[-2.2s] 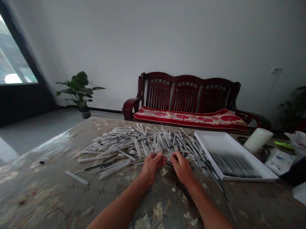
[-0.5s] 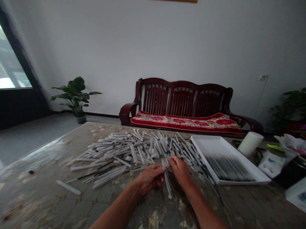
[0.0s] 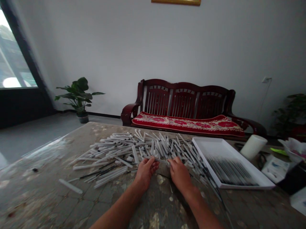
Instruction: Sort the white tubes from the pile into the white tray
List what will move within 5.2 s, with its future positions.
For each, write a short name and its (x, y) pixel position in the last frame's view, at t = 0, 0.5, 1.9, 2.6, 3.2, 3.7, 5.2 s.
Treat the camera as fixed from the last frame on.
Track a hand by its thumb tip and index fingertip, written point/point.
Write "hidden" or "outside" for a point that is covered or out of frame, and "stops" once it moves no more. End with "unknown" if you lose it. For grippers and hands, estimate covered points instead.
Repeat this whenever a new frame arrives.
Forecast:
translucent white pen tube: (152, 159) (161, 160) (201, 159) (225, 169) hidden hidden hidden
left hand: (155, 157)/(153, 159) (157, 157)/(154, 159) (168, 174)/(170, 172) (166, 175)/(168, 173) (163, 173)/(166, 176) (157, 169)/(162, 167) (158, 170)/(161, 170)
right hand: (173, 166)/(167, 161) (171, 161)/(171, 159) (202, 154)/(198, 156) (219, 161)/(218, 160) (201, 161)/(198, 159) (199, 168)/(195, 165) (165, 160)/(165, 158)

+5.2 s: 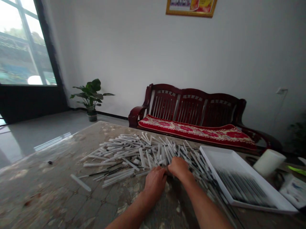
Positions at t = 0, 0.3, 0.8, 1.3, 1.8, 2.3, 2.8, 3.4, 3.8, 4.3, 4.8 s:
translucent white pen tube: (167, 167) (167, 167) (160, 166) (156, 163) (155, 162) (153, 162) (152, 161) (161, 166) (171, 173) (162, 165) (163, 166)
thin pen refill: hidden hidden hidden hidden (179, 173) (170, 172) (171, 172) (176, 175) hidden hidden hidden
left hand: (164, 176)/(167, 177) (165, 168)/(166, 168) (160, 161)/(160, 165) (161, 162)/(159, 162) (157, 160)/(156, 163) (153, 159)/(153, 162) (153, 160)/(153, 162) (167, 164)/(165, 166) (175, 173)/(174, 175) (165, 165)/(164, 165) (166, 166)/(165, 166)
right hand: (171, 166)/(171, 164) (173, 169)/(172, 168) (183, 166)/(182, 167) (178, 162)/(179, 162) (183, 170)/(180, 168) (182, 182)/(177, 179) (183, 182)/(177, 179) (184, 180)/(179, 178) (183, 177)/(182, 179) (199, 179)/(195, 177) (196, 184)/(192, 185)

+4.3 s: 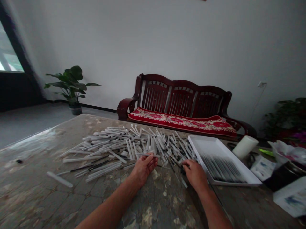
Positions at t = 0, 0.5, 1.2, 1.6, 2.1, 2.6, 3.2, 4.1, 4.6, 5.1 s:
translucent white pen tube: (150, 155) (152, 156) (152, 158) (156, 160) (156, 161) (156, 161) stops
left hand: (153, 155)/(152, 155) (154, 156)/(153, 156) (156, 158)/(155, 157) (158, 159)/(158, 159) (159, 160)/(158, 159) (160, 160)/(158, 160) (162, 160)/(160, 160) stops
right hand: (185, 166)/(182, 165) (182, 170)/(179, 172) (176, 163)/(174, 163) (170, 163)/(169, 162) (169, 163)/(169, 161) (169, 163)/(168, 162) (168, 161)/(167, 166) (169, 160)/(168, 169) stops

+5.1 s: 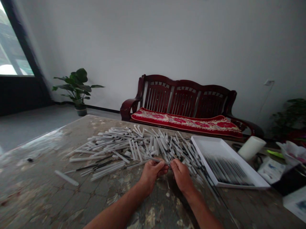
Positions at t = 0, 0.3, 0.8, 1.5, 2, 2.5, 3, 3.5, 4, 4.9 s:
translucent white pen tube: (161, 162) (161, 162) (165, 174) (155, 158) (156, 160) (158, 161) (163, 163) (167, 162) (179, 158) (222, 169)
left hand: (166, 161)/(164, 163) (167, 162)/(165, 163) (168, 166)/(168, 178) (161, 158)/(160, 159) (162, 159)/(160, 159) (163, 159)/(161, 160) (165, 160)/(163, 161) (159, 154)/(157, 156) (165, 163)/(161, 163) (162, 162)/(159, 162)
right hand: (171, 162)/(171, 169) (171, 161)/(171, 169) (176, 162)/(175, 169) (191, 180)/(189, 181) (176, 168)/(173, 165) (175, 167)/(170, 165) (172, 168)/(170, 167) (177, 164)/(177, 163) (181, 156)/(180, 156) (217, 162)/(217, 160)

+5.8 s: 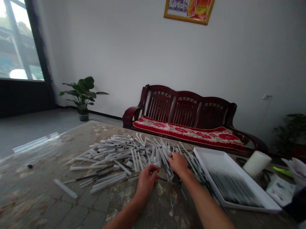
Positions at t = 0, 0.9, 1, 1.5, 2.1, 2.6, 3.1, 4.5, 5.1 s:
translucent white pen tube: (169, 156) (153, 166) (153, 166) (154, 167) (148, 165) (158, 170) (158, 172) (160, 171) (162, 172)
left hand: (158, 171)/(158, 170) (158, 164)/(157, 168) (157, 163)/(157, 167) (157, 165)/(156, 166) (151, 164)/(151, 166) (161, 167)/(160, 171) (162, 171)/(161, 173) (163, 170)/(161, 171) (165, 169)/(162, 171)
right hand: (170, 158)/(170, 158) (173, 173)/(174, 175) (175, 174)/(177, 176) (180, 179)/(178, 178) (173, 175)/(172, 176) (172, 174)/(169, 174) (182, 164)/(179, 161) (174, 177)/(171, 172) (173, 171)/(172, 178)

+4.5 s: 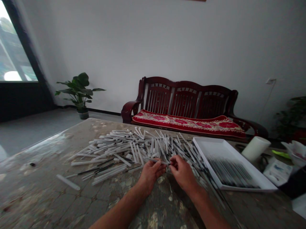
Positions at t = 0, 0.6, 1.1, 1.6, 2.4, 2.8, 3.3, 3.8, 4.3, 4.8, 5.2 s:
translucent white pen tube: (159, 162) (161, 162) (160, 162) (159, 160) (157, 158) (166, 170) (154, 156) (156, 157) (161, 158) stops
left hand: (161, 161)/(159, 161) (163, 159)/(160, 161) (162, 159)/(160, 160) (162, 157)/(161, 160) (162, 156)/(165, 159) (168, 165)/(166, 171) (157, 156)/(157, 157) (159, 155)/(157, 156) (160, 156)/(158, 157) (164, 159)/(161, 159) (162, 157)/(160, 156)
right hand: (172, 166)/(169, 162) (171, 160)/(170, 167) (171, 159)/(169, 167) (168, 159)/(168, 165) (177, 155)/(176, 161) (182, 156)/(178, 157) (187, 163)/(185, 162) (176, 156)/(178, 156) (169, 160)/(168, 159) (171, 164)/(170, 166) (175, 157)/(175, 158)

